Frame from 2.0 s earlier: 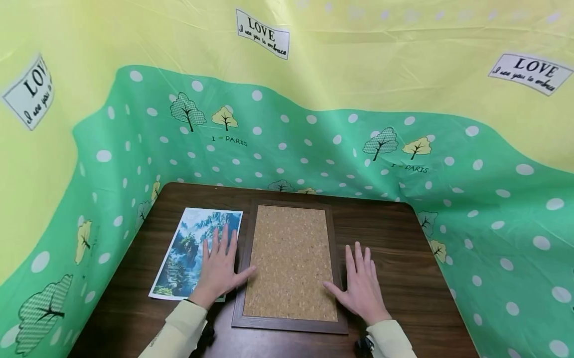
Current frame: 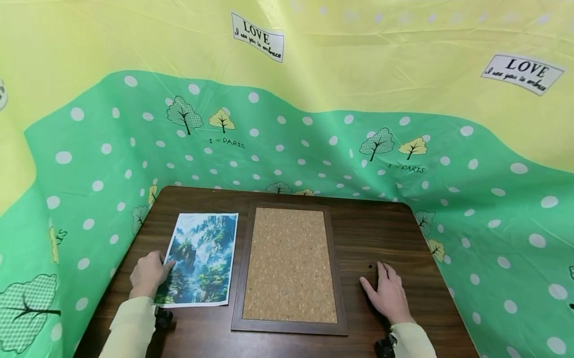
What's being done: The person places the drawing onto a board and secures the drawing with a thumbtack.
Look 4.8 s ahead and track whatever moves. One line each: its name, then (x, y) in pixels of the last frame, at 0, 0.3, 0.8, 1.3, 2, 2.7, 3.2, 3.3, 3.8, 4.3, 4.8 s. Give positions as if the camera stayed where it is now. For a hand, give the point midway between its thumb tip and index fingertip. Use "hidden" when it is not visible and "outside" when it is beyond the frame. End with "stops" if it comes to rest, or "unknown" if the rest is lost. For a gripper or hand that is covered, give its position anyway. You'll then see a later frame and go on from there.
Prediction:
landscape drawing: (198, 258) (197, 259) (195, 258) (192, 249) (217, 249) (254, 259) (268, 263) (269, 264) (282, 265) (287, 263) (289, 264)
left hand: (173, 267) (171, 269) (171, 268) (167, 263) (193, 260) (230, 267) (245, 269) (247, 269) (259, 268) stops

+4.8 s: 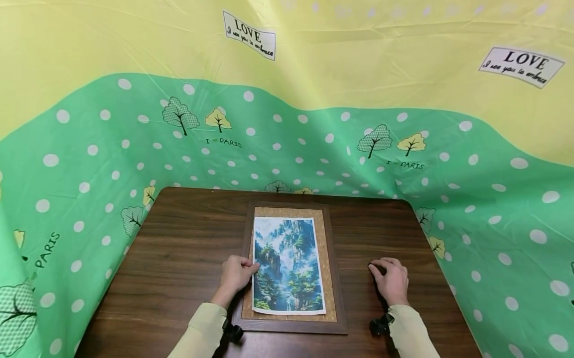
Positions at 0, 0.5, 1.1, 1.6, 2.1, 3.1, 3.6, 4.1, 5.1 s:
small black thumbtack: (370, 264) (369, 263) (367, 261) (367, 261) (368, 262) (361, 257) (336, 241) (307, 228) (291, 219)
right hand: (381, 266) (381, 267) (380, 266) (378, 265) (380, 265) (372, 260) (347, 243) (317, 230) (300, 222)

